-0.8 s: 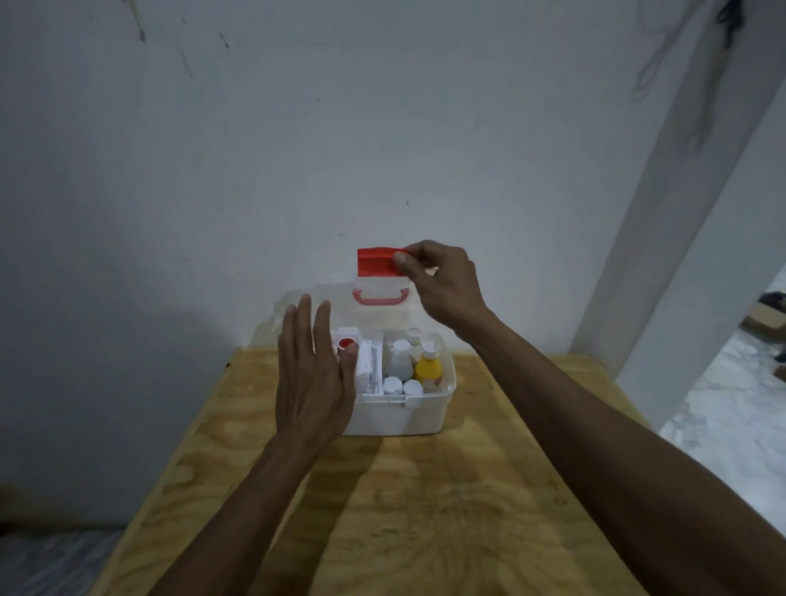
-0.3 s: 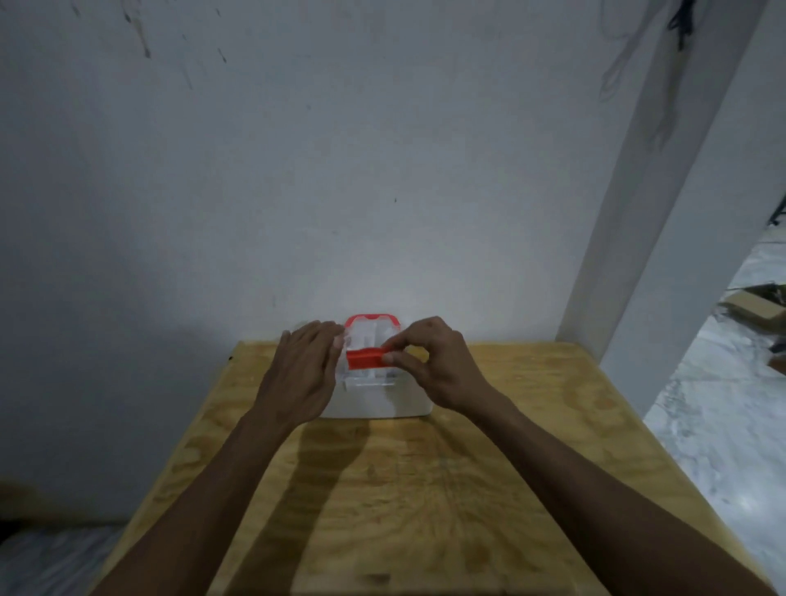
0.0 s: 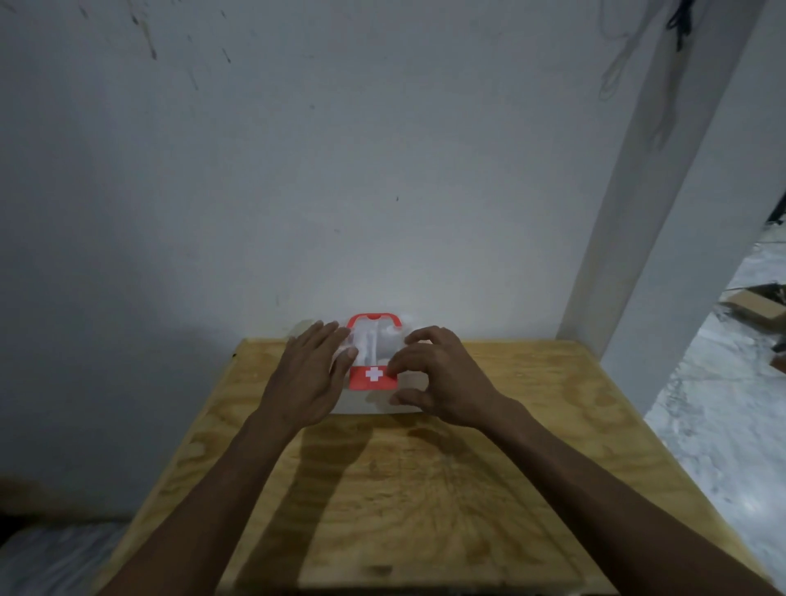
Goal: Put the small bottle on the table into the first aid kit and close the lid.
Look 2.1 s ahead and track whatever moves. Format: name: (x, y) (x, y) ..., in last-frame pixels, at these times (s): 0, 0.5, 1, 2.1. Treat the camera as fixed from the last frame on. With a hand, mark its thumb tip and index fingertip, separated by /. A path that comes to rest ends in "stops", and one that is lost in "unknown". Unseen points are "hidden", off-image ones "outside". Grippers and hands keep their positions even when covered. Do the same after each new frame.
white first aid kit with clear lid and red latch: (372, 367) (372, 366) (372, 367) (379, 337)
left hand: (350, 350)/(346, 329) (364, 372)/(346, 330) (364, 373)/(349, 334) (368, 336)/(351, 302)
right hand: (388, 393)/(386, 369) (384, 373)/(397, 329) (381, 376)/(403, 332) (388, 335)/(413, 297)

